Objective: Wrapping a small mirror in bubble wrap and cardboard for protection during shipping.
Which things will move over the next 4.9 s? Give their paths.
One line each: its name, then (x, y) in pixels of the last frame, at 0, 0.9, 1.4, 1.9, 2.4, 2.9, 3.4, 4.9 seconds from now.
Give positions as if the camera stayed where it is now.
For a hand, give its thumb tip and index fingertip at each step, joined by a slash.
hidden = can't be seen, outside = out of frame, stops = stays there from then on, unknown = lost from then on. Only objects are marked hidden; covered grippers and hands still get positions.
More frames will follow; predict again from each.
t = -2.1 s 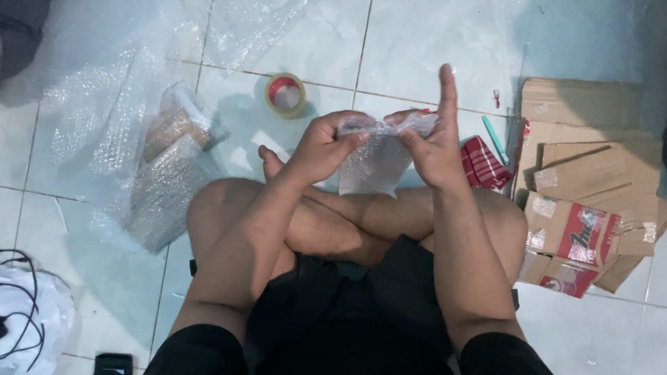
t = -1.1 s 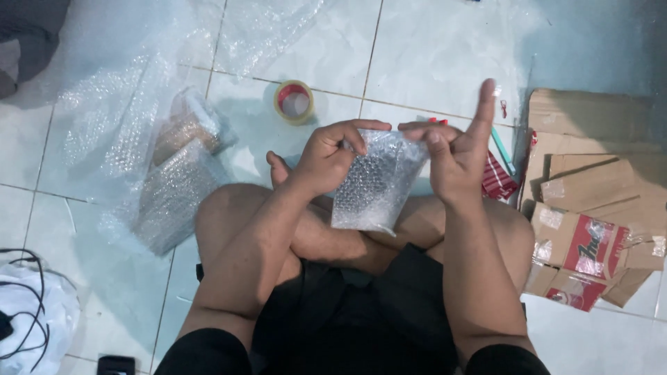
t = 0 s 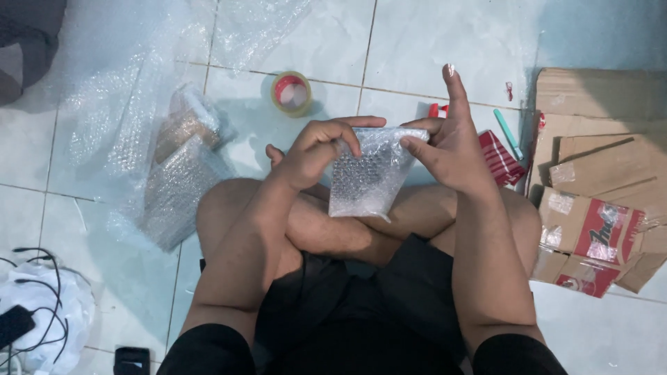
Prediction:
bubble-wrapped blue mirror: (371, 172) (374, 155) (371, 173) (370, 173) (382, 171) (381, 167) (379, 151) (388, 120)
left hand: (336, 156)/(355, 160) (357, 149)/(374, 141) (359, 155)/(382, 118) (352, 164)/(390, 146) (354, 163)/(395, 148) (351, 169)/(394, 147) (345, 154)/(377, 127) (357, 148)/(389, 119)
right hand: (408, 142)/(454, 70) (398, 142)/(419, 75) (374, 155)/(408, 78) (383, 148)/(414, 72) (394, 151)/(423, 64) (381, 148)/(427, 63) (398, 138)/(447, 71) (380, 132)/(408, 106)

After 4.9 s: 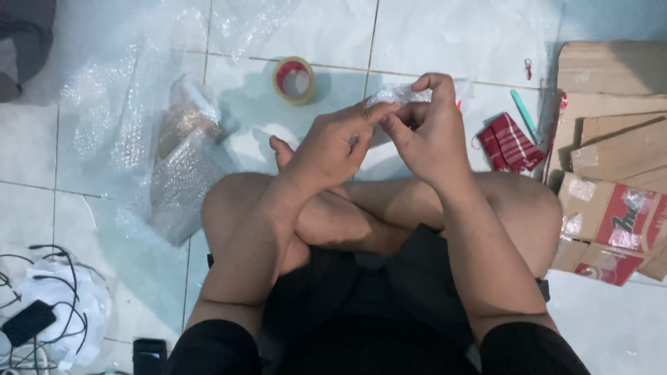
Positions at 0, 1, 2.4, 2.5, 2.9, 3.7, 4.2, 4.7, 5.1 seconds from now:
bubble-wrapped blue mirror: (394, 106) (394, 117) (376, 86) (376, 108) (369, 134) (364, 137) stops
cardboard piece with red print: (607, 229) (607, 229) (607, 229) (607, 229) (607, 229) (598, 214) (646, 213) outside outside
left hand: (364, 137)/(396, 104) (357, 135)/(372, 89) (317, 111)/(313, 81) (331, 120)/(328, 108) (334, 154)/(324, 153) (522, 206)/(536, 189) (563, 254)/(594, 226) (586, 203)/(628, 187) (582, 170)/(555, 135)
right hand: (388, 118)/(418, 89) (371, 120)/(442, 62) (426, 113)/(427, 100) (413, 128)/(423, 122) (412, 146)/(417, 142) (615, 239)/(648, 245) outside outside (648, 184)/(657, 166)

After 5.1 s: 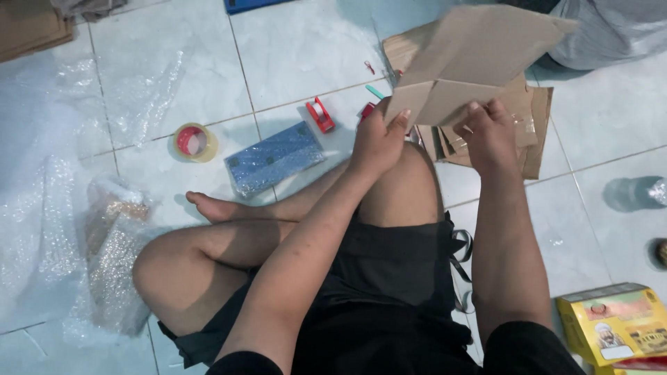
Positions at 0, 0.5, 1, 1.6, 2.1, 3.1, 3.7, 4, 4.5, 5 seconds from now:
bubble-wrapped blue mirror: (275, 158) (275, 158) (275, 158) (275, 158) (275, 158) (248, 121) (240, 123) (248, 125) (251, 135) (252, 141)
cardboard piece with red print: (471, 65) (353, 67) (221, 96) (231, 110) (229, 115) (203, 94) (203, 94) (203, 94) (203, 94) (224, 116)
left hand: (411, 112)/(393, 99) (317, 113)/(309, 103) (210, 142)/(209, 130) (229, 141)/(213, 147) (223, 148)/(201, 138) (227, 141)/(212, 133) (238, 149)/(222, 133) (251, 154)/(232, 140) (253, 156)/(226, 137) (274, 174)/(269, 145)
right hand: (472, 108)/(472, 94) (408, 102)/(405, 90) (295, 100)/(289, 92) (277, 135)/(286, 127) (277, 159)/(292, 152) (287, 104)/(298, 94) (267, 127)/(278, 93) (271, 132)/(289, 99) (274, 139)/(298, 108) (287, 108)/(288, 79)

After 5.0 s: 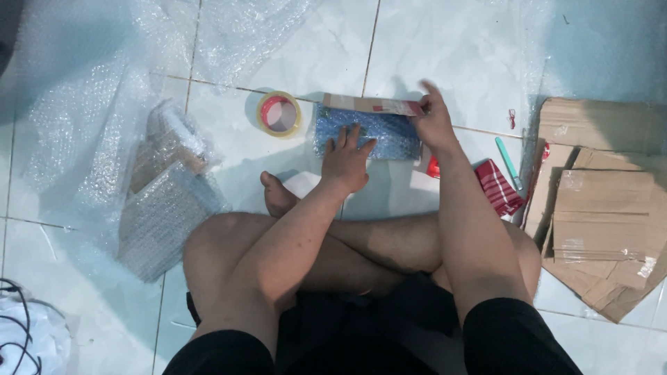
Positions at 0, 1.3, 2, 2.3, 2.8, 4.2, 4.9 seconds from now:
bubble-wrapped blue mirror: (367, 133) (370, 130) (390, 79) (390, 85) (375, 141) (362, 132) (382, 143)
cardboard piece with red print: (373, 105) (386, 119) (420, 107) (417, 116) (377, 170) (363, 161) (373, 122)
left hand: (365, 174)/(372, 141) (370, 157)/(354, 124) (390, 135)/(373, 105) (386, 139)/(367, 106) (358, 169)/(353, 137) (338, 155)/(334, 121) (342, 119)/(341, 109)
right hand: (411, 113)/(427, 83) (395, 144)/(396, 129) (392, 139)/(393, 124) (398, 143)/(397, 124) (405, 161)/(409, 148) (409, 119)/(398, 127) (411, 155)/(410, 128)

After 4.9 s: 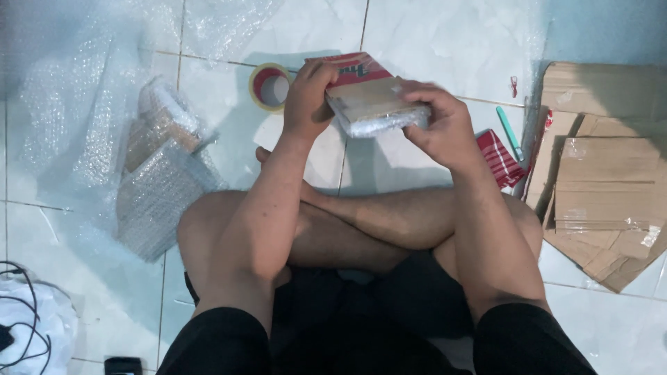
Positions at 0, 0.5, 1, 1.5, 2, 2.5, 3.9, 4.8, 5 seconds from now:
bubble-wrapped blue mirror: (375, 117) (372, 128) (376, 121) (377, 130) (372, 132) (368, 133) (370, 122) (375, 109) (377, 111)
cardboard piece with red print: (362, 89) (350, 79) (357, 84) (359, 96) (363, 97) (356, 93) (357, 75) (350, 69) (354, 71)
small red tape dispenser: (464, 124) (464, 124) (464, 124) (464, 124) (464, 124) (464, 124) (444, 134) (365, 137) (363, 136)
left hand: (335, 95)/(333, 84) (320, 74)/(323, 72) (330, 85)/(331, 81) (341, 94)/(337, 100) (349, 100)/(323, 85) (373, 138)/(328, 101) (363, 128)/(348, 104) (365, 115)/(344, 95) (366, 115)/(346, 94)
right hand: (407, 130)/(405, 101) (405, 134)/(409, 118) (413, 108)/(422, 80) (407, 110)/(406, 94) (396, 118)/(404, 92) (383, 129)/(395, 105) (442, 116)/(461, 126) (374, 137)/(376, 142) (377, 137)/(373, 140)

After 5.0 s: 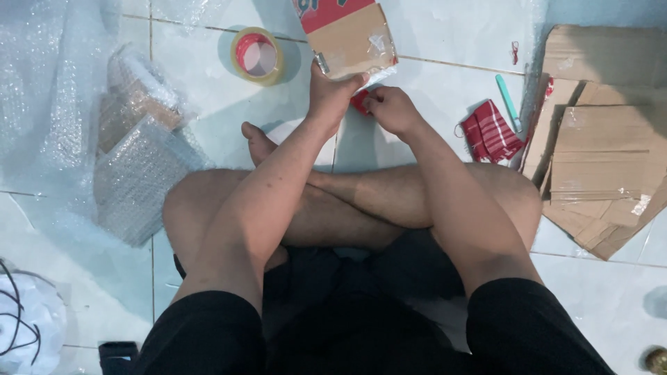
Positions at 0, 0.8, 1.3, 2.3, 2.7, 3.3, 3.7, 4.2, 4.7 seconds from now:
cardboard piece with red print: (346, 29) (339, 30) (338, 31) (349, 38) (350, 38) (348, 39) (352, 34) (361, 28) (362, 26)
right hand: (371, 105)/(366, 108) (371, 102)/(371, 108) (377, 103)/(376, 112) (376, 107)/(376, 114) (379, 109)/(382, 115) (381, 108)/(378, 103) (411, 90)/(407, 91) (395, 76)/(391, 73) (396, 77)/(392, 74)

